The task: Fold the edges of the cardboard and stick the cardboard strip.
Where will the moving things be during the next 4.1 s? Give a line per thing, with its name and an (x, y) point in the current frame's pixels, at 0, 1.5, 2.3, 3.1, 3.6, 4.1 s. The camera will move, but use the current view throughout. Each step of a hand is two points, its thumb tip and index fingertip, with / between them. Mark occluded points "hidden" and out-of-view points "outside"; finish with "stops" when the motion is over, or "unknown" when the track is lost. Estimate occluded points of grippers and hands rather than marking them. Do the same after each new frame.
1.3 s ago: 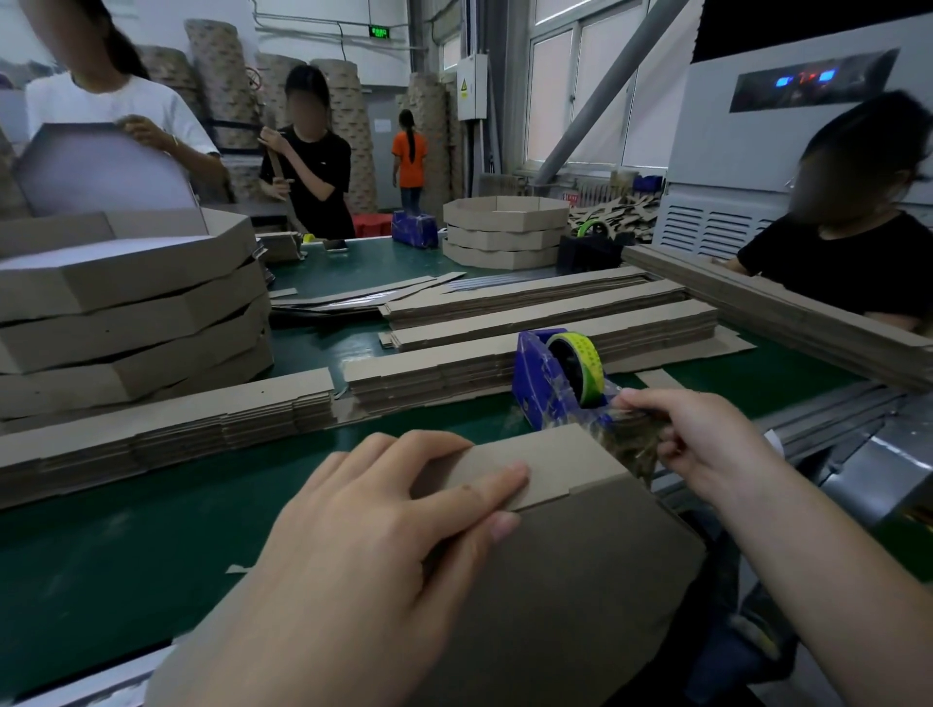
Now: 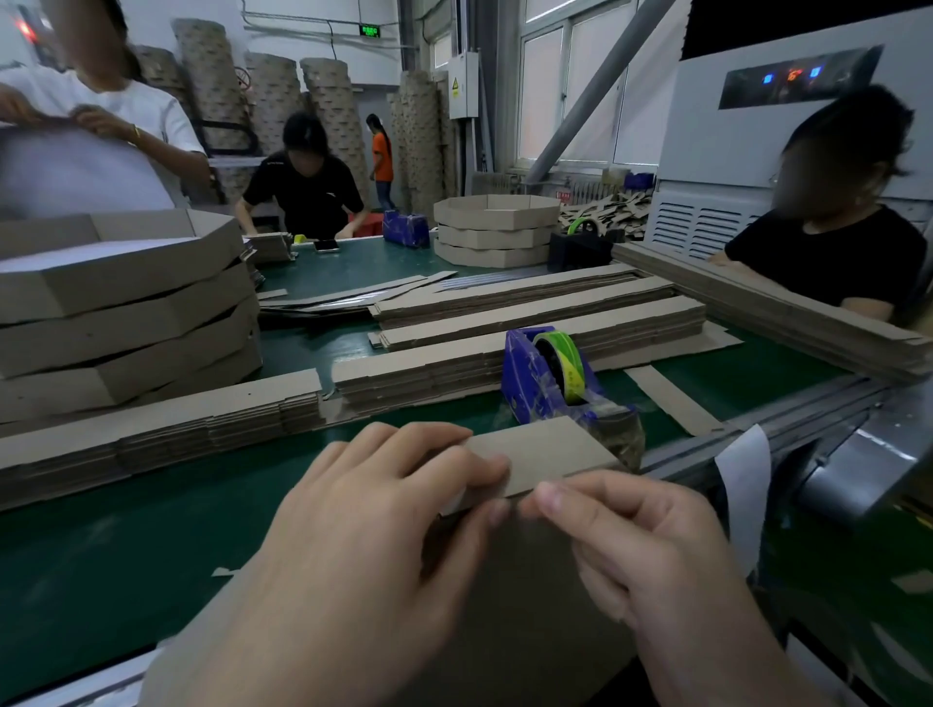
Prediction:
octagonal cardboard tray: (496, 605) (495, 613) (481, 591) (468, 641) stops
left hand: (504, 507)/(507, 493) (531, 503)/(499, 521) (456, 541)/(451, 424) (548, 491)/(558, 450) (535, 490)/(545, 449) (520, 500)/(540, 454)
right hand: (526, 510)/(504, 519) (604, 430)/(585, 483) (610, 400)/(594, 402) (569, 402)/(536, 419) (555, 394)/(524, 425) (600, 390)/(607, 409)

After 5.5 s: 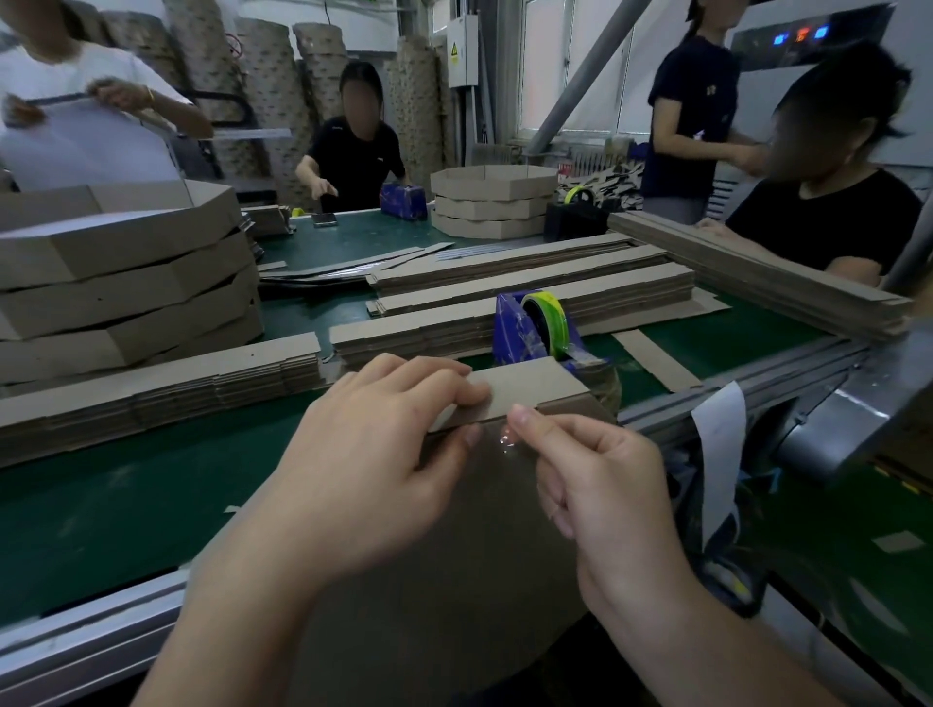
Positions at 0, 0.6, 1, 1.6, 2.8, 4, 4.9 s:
octagonal cardboard tray: (445, 547) (442, 551) (431, 552) (439, 545) (434, 531) (432, 540) (429, 540)
piece of clear tape: (506, 437) (478, 451) (502, 446) hidden hidden hidden hidden
piece of clear tape: hidden hidden hidden hidden (590, 351) (509, 399) hidden
left hand: (479, 425)/(484, 399) (490, 398)/(492, 414) (517, 419)/(488, 437) (473, 488)/(483, 396) (495, 443)/(458, 402) (482, 451)/(505, 385) (478, 450)/(494, 392)
right hand: (512, 406)/(498, 440) (491, 426)/(475, 465) (507, 442)/(489, 481) (517, 367)/(494, 372) (610, 362)/(618, 370) (516, 392)/(536, 409) (562, 353)/(593, 388)

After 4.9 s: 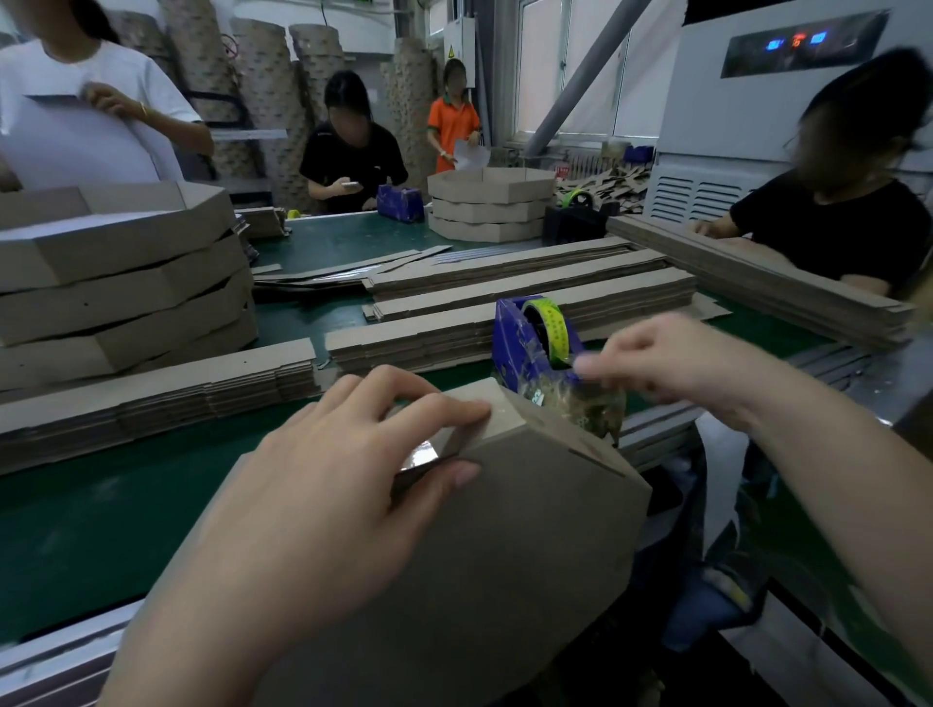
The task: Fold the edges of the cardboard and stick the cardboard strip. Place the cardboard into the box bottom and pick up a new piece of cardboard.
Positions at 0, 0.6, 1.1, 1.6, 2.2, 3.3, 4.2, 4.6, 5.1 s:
octagonal cardboard tray: (430, 568) (439, 567) (437, 561) (438, 560) (442, 572) (436, 594) outside outside (44, 155)
piece of clear tape: hidden (578, 354) (595, 358) (573, 348) (519, 400) (471, 436) hidden hidden hidden
left hand: (483, 472)/(498, 407) (491, 464)/(504, 409) (486, 459)/(495, 406) (489, 463)/(477, 424) (495, 485)/(479, 422) (461, 507)/(454, 430) unknown
right hand: (567, 364)/(598, 400) (584, 356)/(581, 371) (614, 370)/(627, 381) (577, 341)/(597, 367) (518, 397)/(541, 406) (466, 414)/(486, 447) unknown

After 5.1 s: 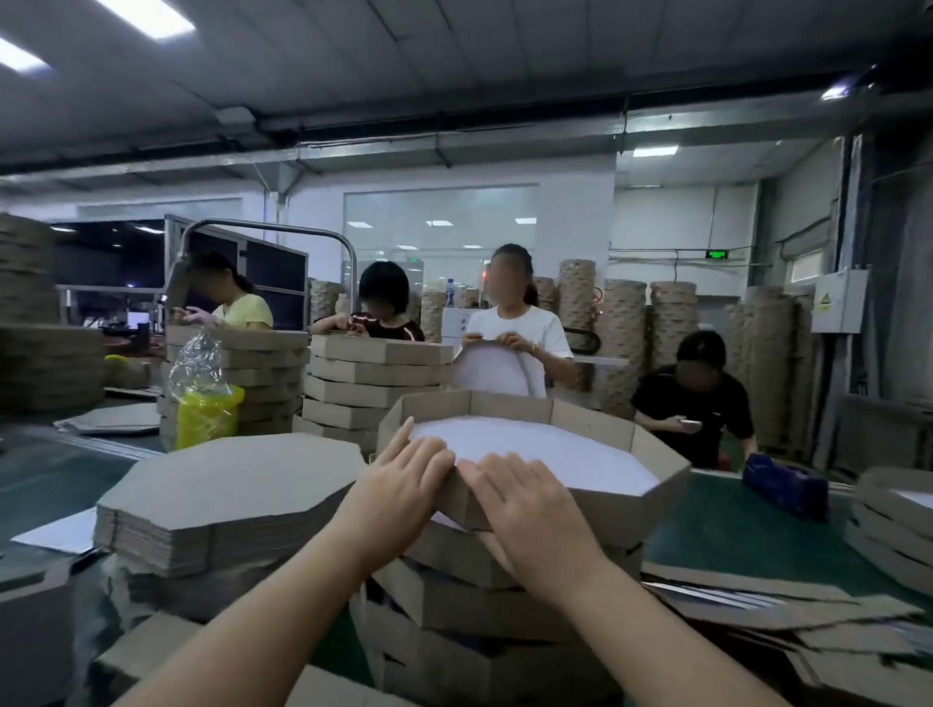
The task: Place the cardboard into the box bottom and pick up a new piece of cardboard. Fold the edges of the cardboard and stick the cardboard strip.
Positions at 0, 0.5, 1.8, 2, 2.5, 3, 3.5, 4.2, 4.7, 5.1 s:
octagonal cardboard tray: (532, 464) (515, 464) (504, 484) stops
flat octagonal cardboard sheet: (233, 477) (233, 477) (185, 498) (173, 489) outside outside outside outside stops
long creased cardboard strip: (328, 688) (328, 688) (328, 688) (328, 688) (328, 688) (328, 688) (328, 688) outside outside outside
left hand: (427, 500)/(444, 463) (402, 497)/(440, 456) (177, 551)/(204, 516) (194, 553)/(247, 509) outside outside outside outside (282, 685)/(281, 663) outside/(502, 689)
right hand: (474, 541)/(465, 474) (449, 519)/(441, 458) (432, 536)/(443, 446) (383, 531)/(415, 462) outside unknown

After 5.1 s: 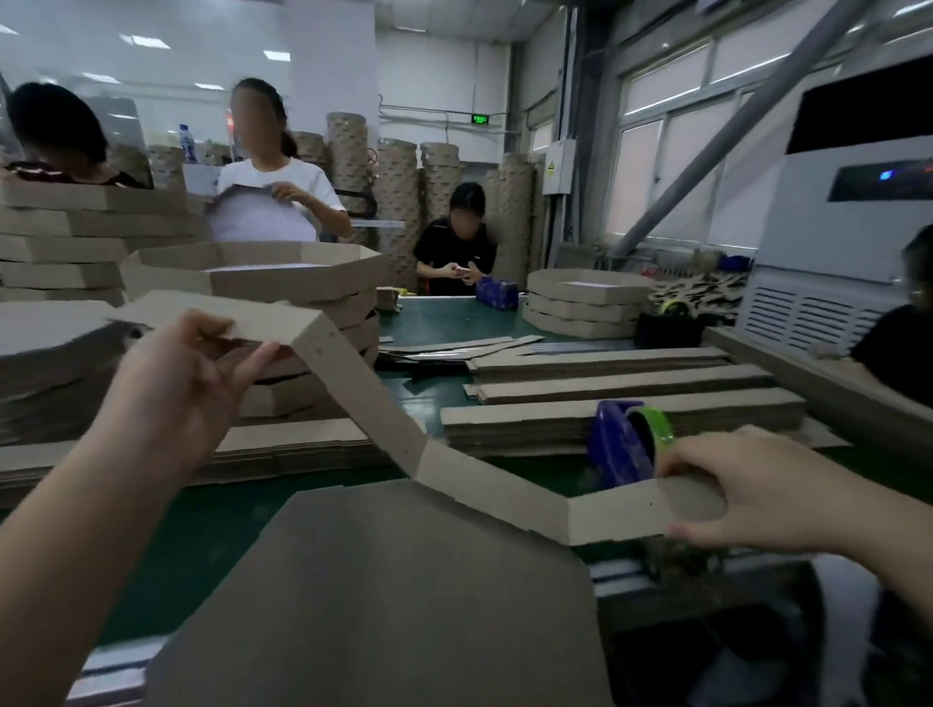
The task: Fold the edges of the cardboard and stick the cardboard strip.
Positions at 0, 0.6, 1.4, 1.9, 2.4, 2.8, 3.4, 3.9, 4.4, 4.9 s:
flat octagonal cardboard sheet: (394, 620) (394, 620) (452, 640) (452, 663) (453, 668) (448, 672) (432, 675) (437, 678) (451, 674) (454, 670)
long creased cardboard strip: (423, 456) (564, 421) (508, 479) (466, 494) (455, 502) (456, 504) (459, 503) (490, 517) (521, 516) (526, 516)
left hand: (229, 325)/(244, 310) (547, 414)/(502, 331) (429, 511)/(399, 452) (428, 548)/(372, 419) (425, 557)/(380, 434) (420, 552)/(426, 501) (421, 527)/(443, 509) (470, 537)/(498, 512) (489, 543)/(525, 517) (493, 545)/(532, 521)
right hand: (658, 542)/(641, 482) (573, 441)/(551, 351) (509, 492)/(492, 461) (485, 508)/(460, 477) (481, 518)/(448, 486) (484, 544)/(443, 491) (483, 545)/(441, 491) (491, 556)/(460, 488) (708, 456)/(706, 489) (709, 467)/(720, 474)

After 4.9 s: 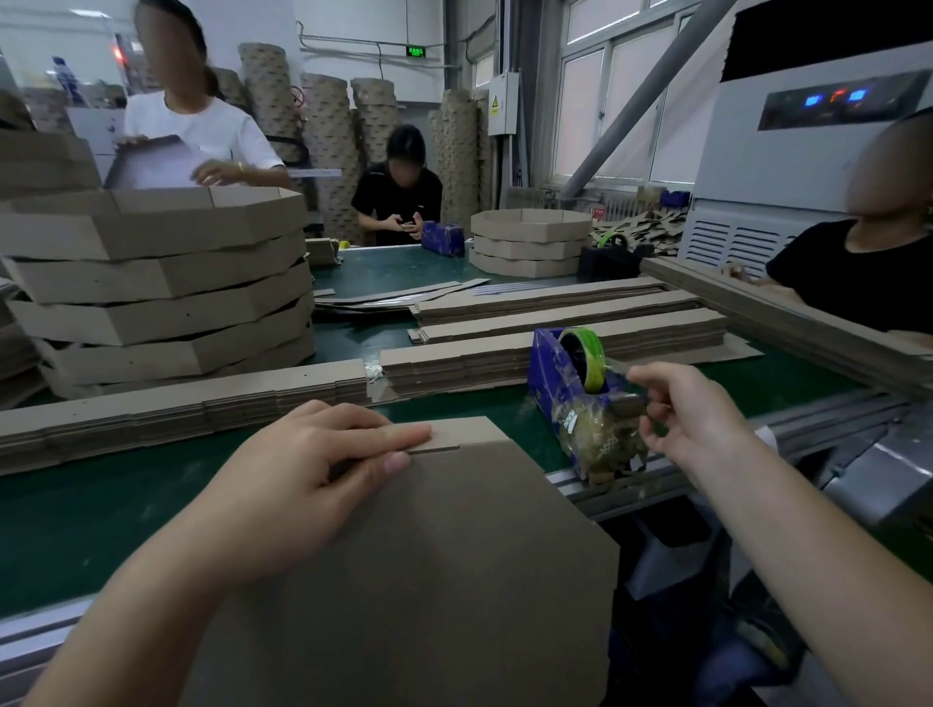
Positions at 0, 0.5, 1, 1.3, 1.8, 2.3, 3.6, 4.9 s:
flat octagonal cardboard sheet: (408, 590) (411, 595) (393, 598) (389, 599) (380, 599) (384, 599) (383, 584) (394, 608)
long creased cardboard strip: (445, 433) (452, 432) (444, 428) (440, 429) (430, 431) (432, 434) (422, 413) (441, 449)
piece of clear tape: (617, 370) (659, 433) (416, 446) (418, 464) (407, 459) (403, 476) hidden hidden
left hand: (404, 457)/(444, 434) (409, 457)/(446, 432) (401, 461)/(431, 426) (395, 458)/(431, 422) (386, 458)/(434, 439) (439, 437)/(409, 438) (370, 455)/(376, 397) (404, 476)/(444, 446)
right hand: (625, 377)/(634, 381) (668, 423)/(674, 453) (422, 445)/(417, 471) (422, 442)/(415, 477) (408, 458)/(399, 489) (408, 471)/(397, 487) (488, 428)/(483, 463) (483, 382)/(436, 384)

